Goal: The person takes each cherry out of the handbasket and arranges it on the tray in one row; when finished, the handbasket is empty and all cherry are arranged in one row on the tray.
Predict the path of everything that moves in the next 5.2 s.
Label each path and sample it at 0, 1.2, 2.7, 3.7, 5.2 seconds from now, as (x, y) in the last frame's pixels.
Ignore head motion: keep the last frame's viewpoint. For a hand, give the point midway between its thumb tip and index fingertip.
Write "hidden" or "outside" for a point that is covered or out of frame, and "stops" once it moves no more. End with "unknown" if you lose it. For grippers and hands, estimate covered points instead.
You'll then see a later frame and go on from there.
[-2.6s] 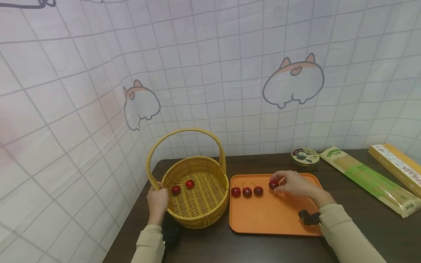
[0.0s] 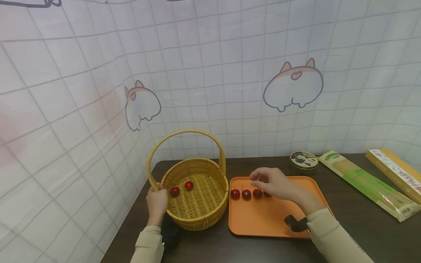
red cherry: (189, 186) (189, 186) (189, 186) (190, 178) (251, 180)
right hand: (249, 180) (191, 180) (189, 187) (189, 177) (246, 180)

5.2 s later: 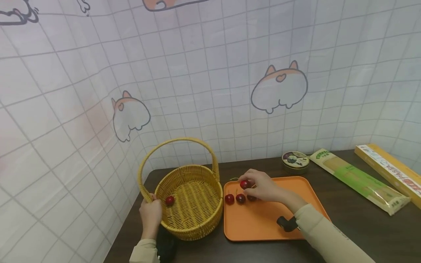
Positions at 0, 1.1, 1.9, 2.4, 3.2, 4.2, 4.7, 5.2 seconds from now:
red cherry: (245, 184) (274, 179) (276, 191) (274, 193) stops
right hand: (240, 185) (269, 179) (271, 190) (270, 193) (270, 192) (250, 175) (210, 180) (190, 183)

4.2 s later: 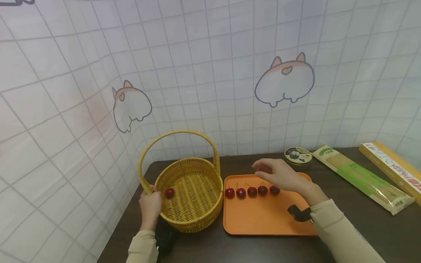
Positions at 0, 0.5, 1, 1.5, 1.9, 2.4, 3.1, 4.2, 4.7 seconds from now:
right hand: (252, 171) (211, 175) (190, 177) (180, 179) (174, 180) (175, 185) (172, 195) (174, 202) (177, 201)

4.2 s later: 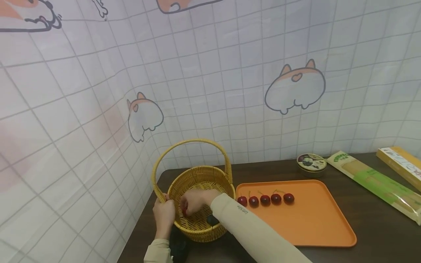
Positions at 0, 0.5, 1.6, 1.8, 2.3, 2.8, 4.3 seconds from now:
red cherry: (185, 207) (187, 204) (213, 191) (225, 188) (256, 190) (280, 189) (301, 197)
right hand: (186, 210) (189, 208) (209, 191) (221, 188) (252, 189) (274, 188) (294, 196)

